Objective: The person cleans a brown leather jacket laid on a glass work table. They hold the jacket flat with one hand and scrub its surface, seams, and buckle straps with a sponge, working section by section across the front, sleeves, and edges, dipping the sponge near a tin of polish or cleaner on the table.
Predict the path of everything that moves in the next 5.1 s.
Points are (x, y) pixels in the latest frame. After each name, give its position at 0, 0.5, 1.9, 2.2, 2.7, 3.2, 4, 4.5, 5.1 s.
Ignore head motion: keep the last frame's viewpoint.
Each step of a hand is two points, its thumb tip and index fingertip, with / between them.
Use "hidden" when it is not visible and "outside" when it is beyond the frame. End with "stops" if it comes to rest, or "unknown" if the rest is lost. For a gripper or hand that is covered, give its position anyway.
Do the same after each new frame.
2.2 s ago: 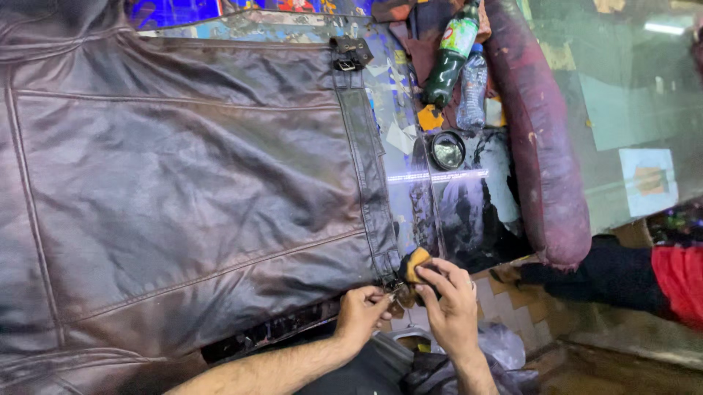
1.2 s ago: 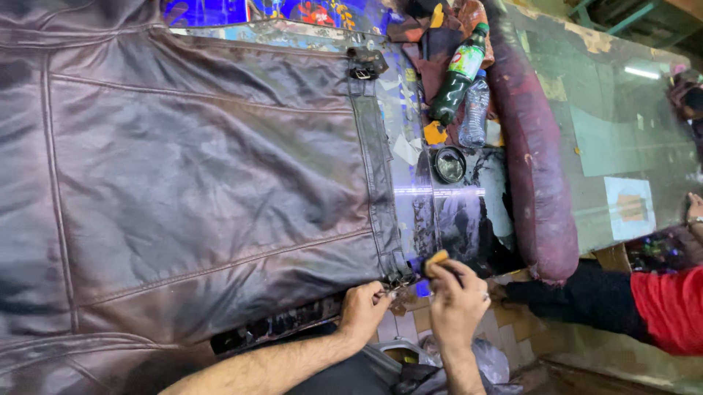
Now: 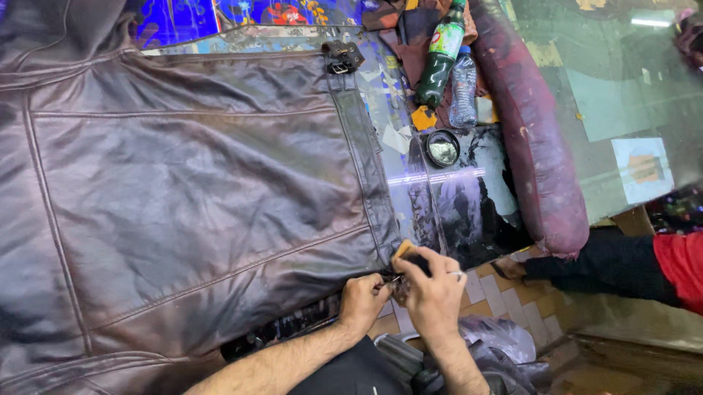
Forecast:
yellow sponge stained black: (406, 256) (462, 296) (416, 260) (415, 258) (400, 268) (457, 302) (418, 260) (447, 265) (438, 267)
brown leather jacket: (181, 200) (183, 222) (184, 207) (182, 208) (178, 208) (198, 202) (195, 193) (195, 201) (198, 198)
left hand: (389, 283)/(382, 286) (396, 309)/(401, 297) (378, 257)/(369, 258) (378, 255)/(368, 257) (376, 254)/(365, 257) (400, 286)/(391, 277) (396, 252)/(393, 236) (399, 263)/(400, 242) (399, 265)/(403, 243)
right hand: (407, 281)/(398, 263) (465, 299)/(471, 283) (409, 285)/(405, 269) (408, 278)/(405, 264) (403, 284)/(398, 268) (467, 307)/(471, 292) (416, 274)/(413, 263) (438, 279)/(439, 268) (428, 285)/(428, 274)

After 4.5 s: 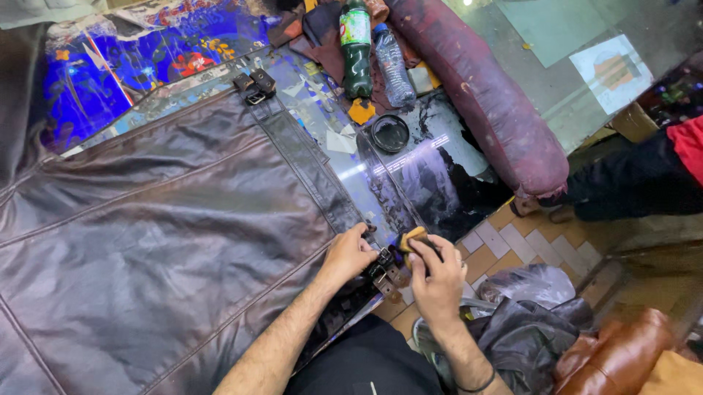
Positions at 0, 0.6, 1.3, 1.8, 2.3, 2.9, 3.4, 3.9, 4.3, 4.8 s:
yellow sponge stained black: (414, 241) (410, 246) (437, 215) (421, 228) (411, 233) (420, 251) (403, 288) (426, 268) (385, 232) (382, 251)
brown leather jacket: (152, 263) (152, 260) (174, 258) (172, 264) (166, 263) (168, 262) (158, 263) (153, 264) (148, 266) (146, 264)
left hand: (375, 253)/(371, 233) (375, 255)/(374, 232) (379, 270)/(375, 262) (382, 271)/(374, 256) (382, 275)/(380, 263) (378, 265)/(370, 258) (370, 259)/(362, 251) (364, 255)/(356, 249) stops
right hand: (410, 258)/(408, 247) (406, 266)/(402, 256) (436, 230)/(436, 215) (424, 244)/(424, 227) (417, 249)/(414, 231) (430, 251)/(420, 234) (426, 287)/(406, 282) (438, 264)/(418, 257) (383, 237)/(381, 225) (386, 260)/(379, 251)

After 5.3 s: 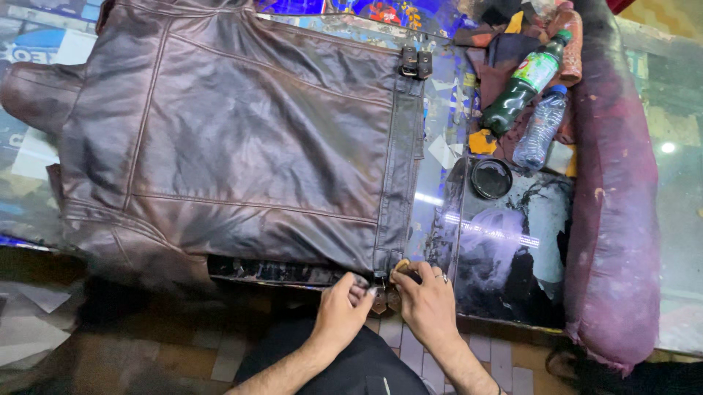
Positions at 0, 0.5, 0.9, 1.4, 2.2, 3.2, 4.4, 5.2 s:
yellow sponge stained black: (403, 270) (420, 261) (420, 270) (389, 266) (406, 254) (452, 279) (410, 281) (394, 283)
brown leather jacket: (244, 134) (239, 134) (238, 134) (238, 134) (236, 134) (243, 138) (241, 152) (243, 149)
left hand: (372, 289)/(364, 288) (378, 287)/(373, 294) (377, 288)/(371, 292) (378, 290)/(371, 291) (373, 291)/(372, 285) (393, 267)/(391, 258) (408, 275)/(412, 276) (407, 281)/(414, 282)
right hand: (407, 285)/(400, 273) (421, 274)/(421, 261) (423, 285)/(411, 272) (401, 287)/(388, 273) (413, 273)/(403, 258) (443, 294)/(455, 280) (396, 295)/(400, 275) (382, 297)/(385, 283)

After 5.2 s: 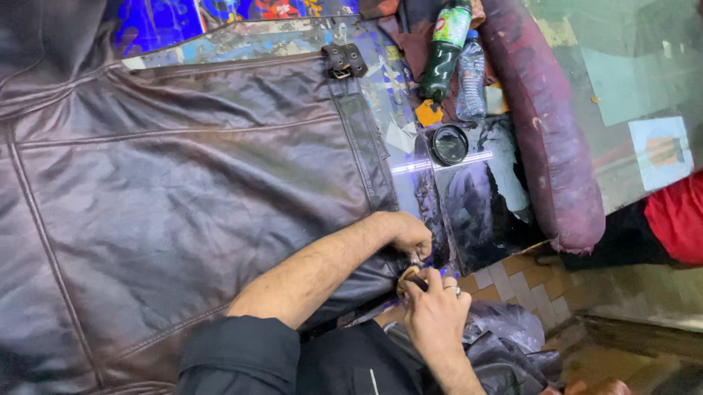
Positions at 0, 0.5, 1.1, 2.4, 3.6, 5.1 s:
yellow sponge stained black: (412, 279) (408, 271) (440, 285) (404, 264) (417, 251) (485, 213)
brown leather jacket: (181, 219) (182, 213) (177, 212) (174, 216) (177, 211) (210, 205)
left hand: (413, 265)/(419, 262) (412, 268)/(417, 265) (397, 265)/(395, 257) (391, 248)/(390, 233) (391, 250)/(390, 234) (252, 103)/(228, 77)
right hand: (408, 297)/(403, 283) (404, 290)/(400, 279) (433, 300)/(441, 285) (401, 270)/(402, 265) (426, 269)/(418, 257) (476, 220)/(481, 208)

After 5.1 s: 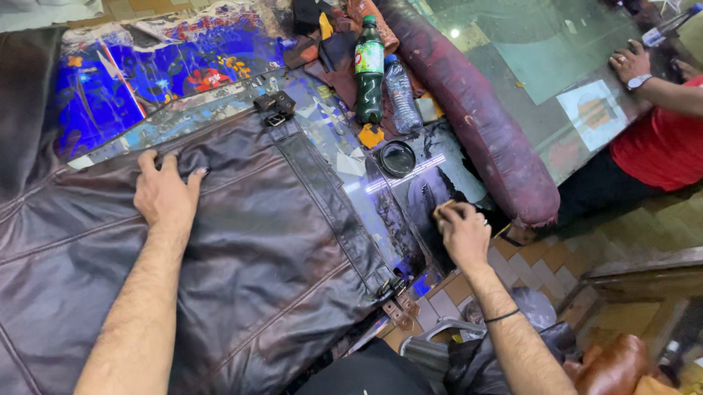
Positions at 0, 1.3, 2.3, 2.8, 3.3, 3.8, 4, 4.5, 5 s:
yellow sponge stained black: (445, 212) (420, 278) (417, 280) (412, 280) (405, 276) (411, 276) (413, 275) (415, 245) (383, 260)
brown leather jacket: (181, 274) (181, 237) (188, 238) (182, 241) (175, 235) (187, 246) (175, 248) (171, 274) (159, 282)
left hand: (201, 168)/(172, 152) (379, 297)/(389, 280) (370, 265)/(385, 255) (325, 226)/(332, 210) (322, 196)/(326, 191) (378, 296)/(376, 267) (380, 289)/(371, 256) (393, 287)/(371, 253) (386, 295)/(364, 252)
right hand: (439, 220)/(440, 208) (429, 284)/(432, 271) (423, 286)/(428, 271) (418, 285)/(423, 268) (410, 281)/(416, 265) (417, 282)/(419, 267) (423, 281)/(423, 264) (420, 264)/(418, 249) (390, 272)/(382, 263)

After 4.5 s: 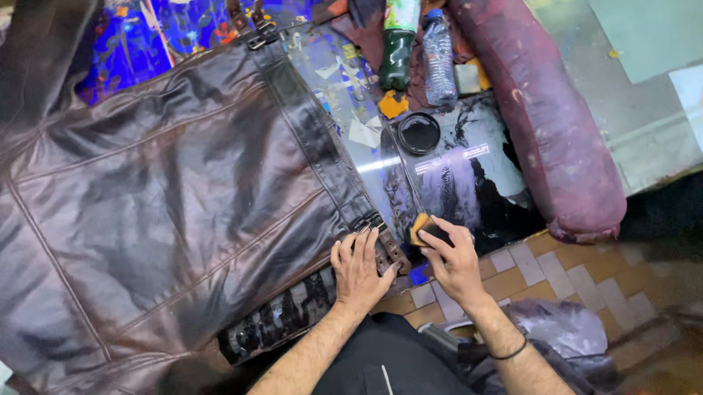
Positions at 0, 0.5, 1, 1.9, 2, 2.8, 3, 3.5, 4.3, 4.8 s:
yellow sponge stained black: (424, 230) (388, 240) (388, 234) (389, 228) (376, 236) (402, 219) (383, 262) (381, 244) (418, 246) (444, 237)
brown leather jacket: (176, 214) (164, 220) (164, 213) (159, 216) (158, 217) (161, 217) (160, 218) (163, 214) stops
left hand: (394, 269)/(374, 230) (384, 276)/(365, 228) (383, 276)/(365, 226) (357, 264)/(352, 219) (357, 263)/(352, 219) (355, 261)/(351, 217) (354, 260)/(352, 217) (354, 263)/(354, 217) (354, 267)/(357, 224) (357, 269)/(364, 229)
right hand: (426, 252)/(425, 235) (393, 254)/(385, 243) (389, 239)/(393, 226) (383, 236)/(388, 228) (376, 243)/(377, 235) (391, 233)/(391, 223) (405, 266)/(382, 265) (395, 258)/(383, 251) (420, 256)/(414, 247) (439, 255)/(439, 241)

